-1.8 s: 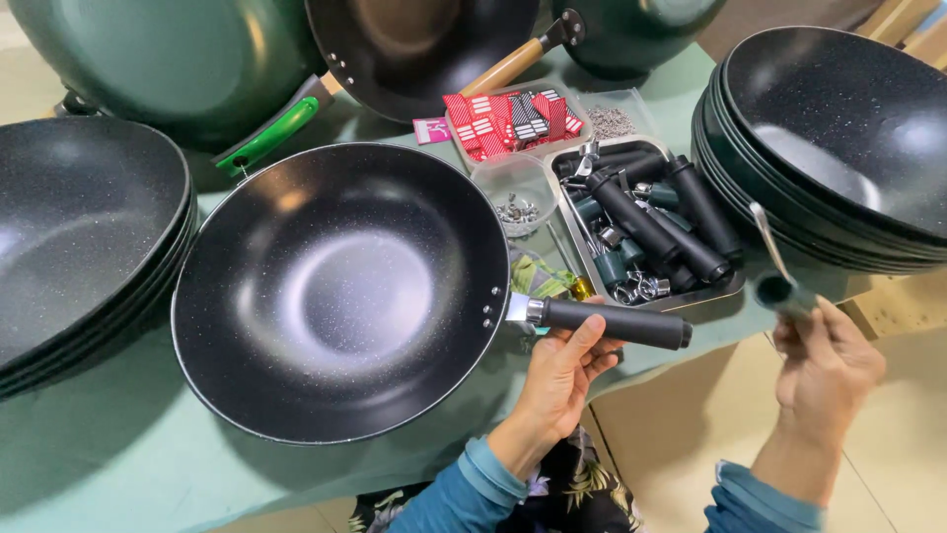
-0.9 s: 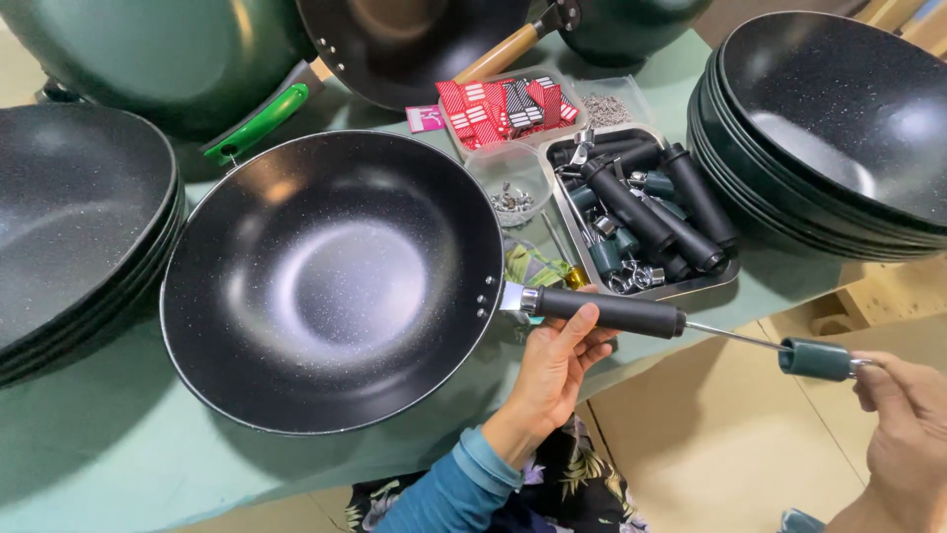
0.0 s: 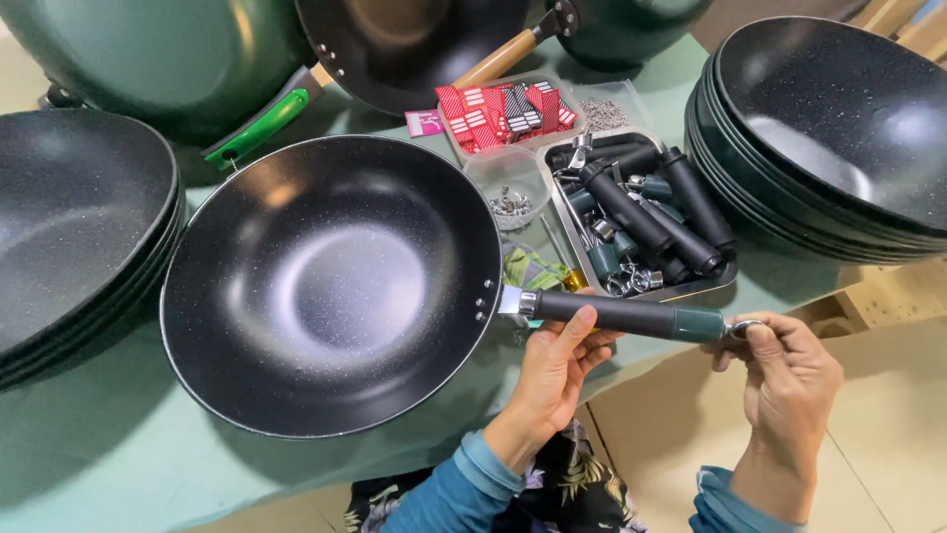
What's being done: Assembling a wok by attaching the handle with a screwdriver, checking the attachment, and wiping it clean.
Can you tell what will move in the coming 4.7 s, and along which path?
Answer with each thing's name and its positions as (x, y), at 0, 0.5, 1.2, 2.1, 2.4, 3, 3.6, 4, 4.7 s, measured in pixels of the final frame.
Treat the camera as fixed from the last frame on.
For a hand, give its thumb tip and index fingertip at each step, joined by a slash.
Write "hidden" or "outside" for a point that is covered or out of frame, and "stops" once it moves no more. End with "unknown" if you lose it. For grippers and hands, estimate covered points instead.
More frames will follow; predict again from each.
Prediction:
left hand: (589, 313)/(595, 293) (613, 316)/(619, 293) (639, 314)/(647, 296) (634, 313)/(642, 298) (633, 313)/(641, 298) (628, 309)/(659, 309) stops
right hand: (756, 323)/(745, 319) (754, 319)/(736, 311) (754, 307)/(740, 300) (751, 321)/(754, 312) (744, 322)/(758, 308) (748, 319)/(754, 313) (751, 337)/(741, 312) (743, 323)/(751, 300) (735, 314)/(750, 297)

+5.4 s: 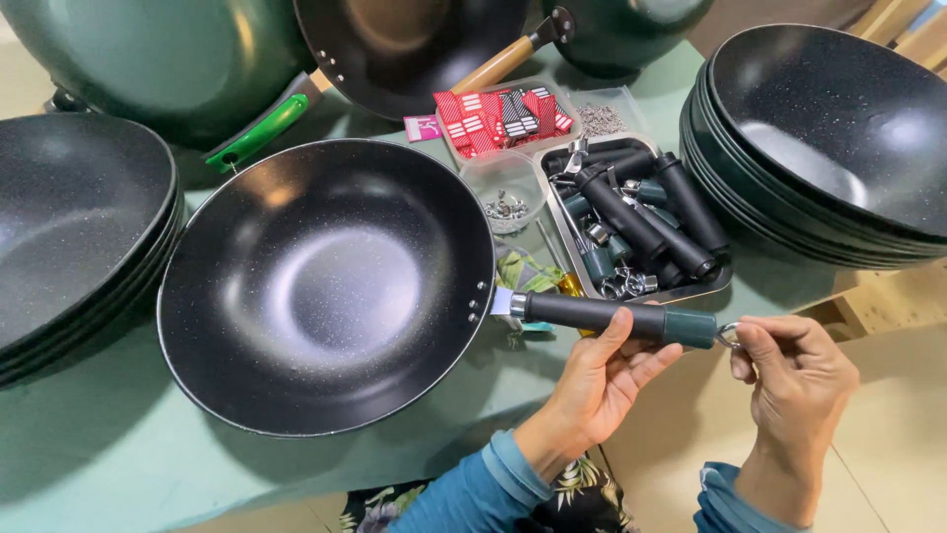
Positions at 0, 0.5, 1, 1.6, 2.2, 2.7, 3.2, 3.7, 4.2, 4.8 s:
right hand: (747, 325)/(750, 324) (737, 343)/(746, 317) (739, 330)/(746, 312) (738, 313)/(743, 311) (747, 319)/(739, 323) (732, 352)/(749, 311) (735, 330)/(730, 315) (730, 295)/(730, 337) (759, 354)/(745, 316) (748, 308)/(742, 340)

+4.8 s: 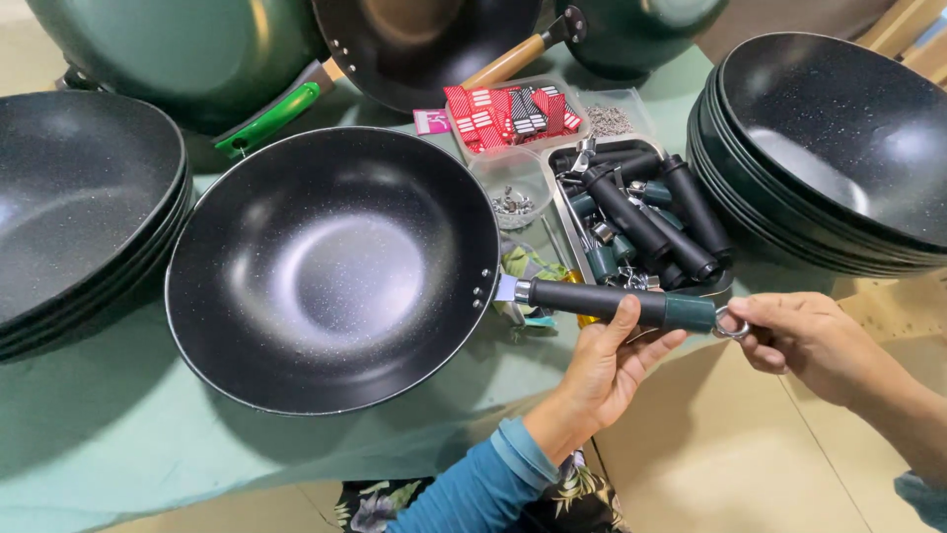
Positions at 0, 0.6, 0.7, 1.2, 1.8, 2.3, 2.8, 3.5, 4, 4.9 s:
left hand: (632, 299)/(658, 303) (631, 301)/(658, 304) (631, 302)/(657, 303) (631, 302)/(658, 308) (628, 301)/(656, 304) (627, 303)/(658, 311) (627, 299)/(655, 311) (628, 303)/(663, 314) (629, 300)/(663, 309) (542, 291)/(554, 279)
right hand: (741, 306)/(734, 337) (739, 341)/(717, 313) (735, 337)/(714, 318) (723, 311)/(740, 345) (717, 339)/(723, 290) (721, 329)/(723, 332) (719, 305)/(716, 334) (728, 340)/(716, 313) (733, 329)/(701, 296) (741, 326)/(717, 299)

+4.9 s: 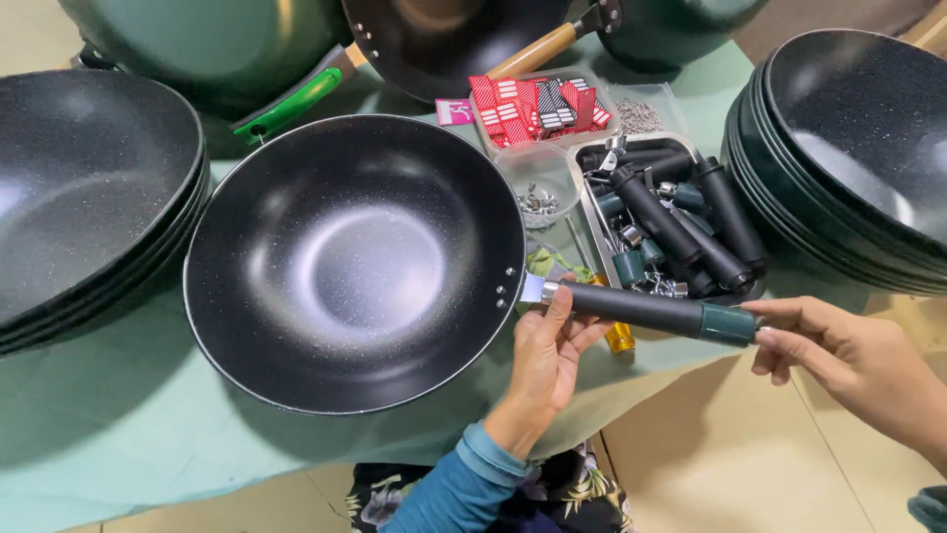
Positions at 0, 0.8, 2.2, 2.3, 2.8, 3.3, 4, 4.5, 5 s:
green handle end cap with ring bolt: (728, 324) (725, 325) (722, 318) (718, 317) (717, 318) (717, 317) (698, 311) stops
left hand: (562, 293)/(574, 280) (559, 294)/(571, 281) (557, 290)/(568, 278) (556, 290)/(566, 278) (556, 289)/(565, 277) (558, 288)/(567, 276) (628, 348)/(655, 348) (552, 124)/(557, 115) (545, 114)/(543, 102)
right hand: (771, 339)/(746, 310) (758, 358)/(752, 312) (755, 344)/(756, 312) (753, 342)/(750, 315) (751, 322)/(747, 336) (748, 315)/(758, 344) (710, 269)/(702, 268) (607, 120)/(609, 112) (561, 111)/(564, 95)

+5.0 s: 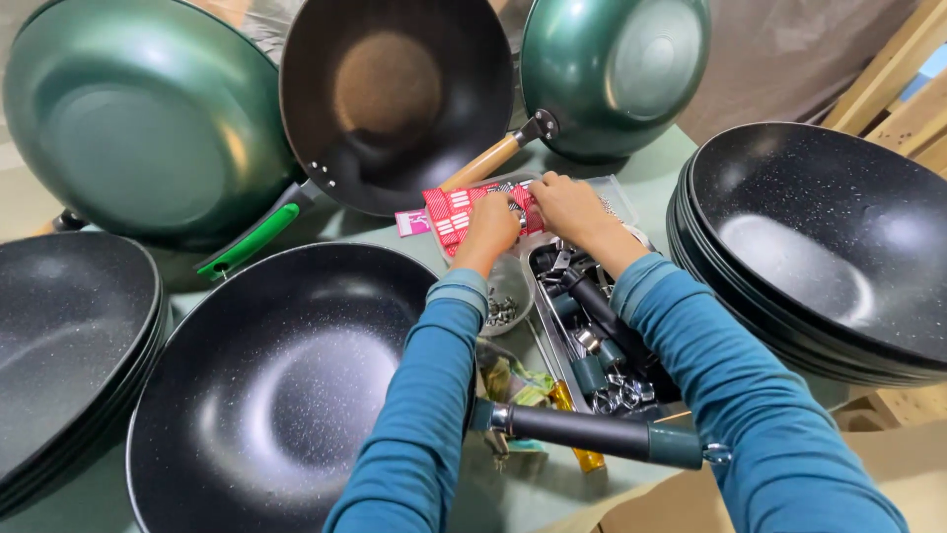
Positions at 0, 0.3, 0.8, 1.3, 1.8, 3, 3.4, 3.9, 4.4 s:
red striped tag with white back: hidden hidden (529, 223) (524, 236) (524, 242) outside outside outside outside
small metal tag chain: hidden hidden hidden hidden (569, 193) outside outside outside outside
left hand: (517, 212)/(515, 200) (540, 198)/(540, 196) (545, 188)/(542, 193) (540, 196)/(541, 199) (537, 202)/(539, 205) outside outside outside/(536, 531) outside
right hand: (533, 208)/(534, 191) (530, 179)/(536, 179) (583, 219)/(588, 218) (580, 182)/(587, 187) (572, 178)/(574, 181) outside outside outside outside

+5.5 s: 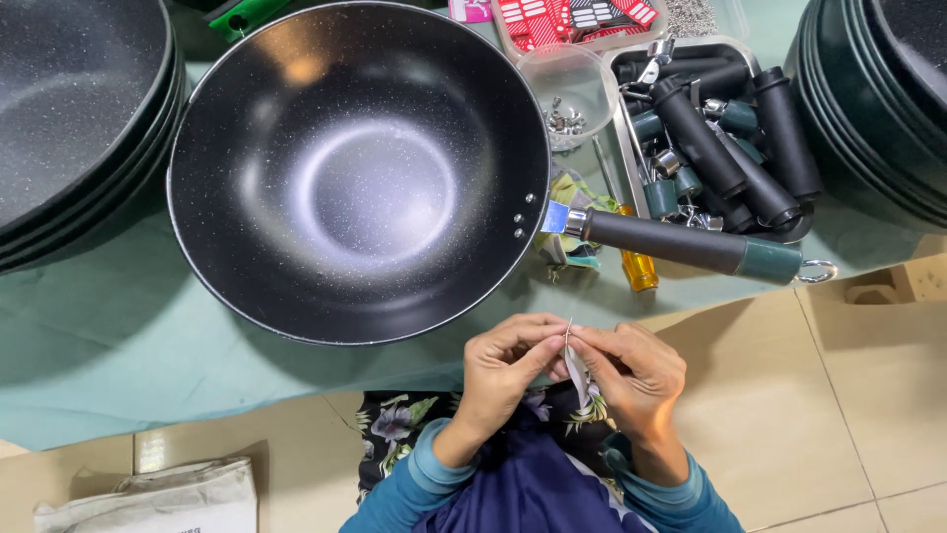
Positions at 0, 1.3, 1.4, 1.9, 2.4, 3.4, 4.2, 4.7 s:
red striped tag with white back: (576, 370) (734, 337) (732, 312) hidden hidden (714, 318) (730, 335) (764, 321)
small metal tag chain: (568, 330) (730, 321) (737, 314) (749, 305) (751, 308) hidden (726, 324) (755, 315)
left hand: (559, 342)/(562, 326) (723, 323)/(723, 320) (726, 320)/(726, 317) (732, 316)/(733, 318) (734, 319)/(733, 316) (713, 321)/(718, 315) (721, 332)/(731, 323) (737, 337)/(745, 330)
right hand: (569, 337)/(572, 332) (748, 324)/(751, 316) (759, 310)/(760, 303) (783, 280)/(787, 266) (794, 301)/(794, 285) (731, 315)/(734, 290) (728, 325)/(724, 309) (780, 300)/(806, 273)

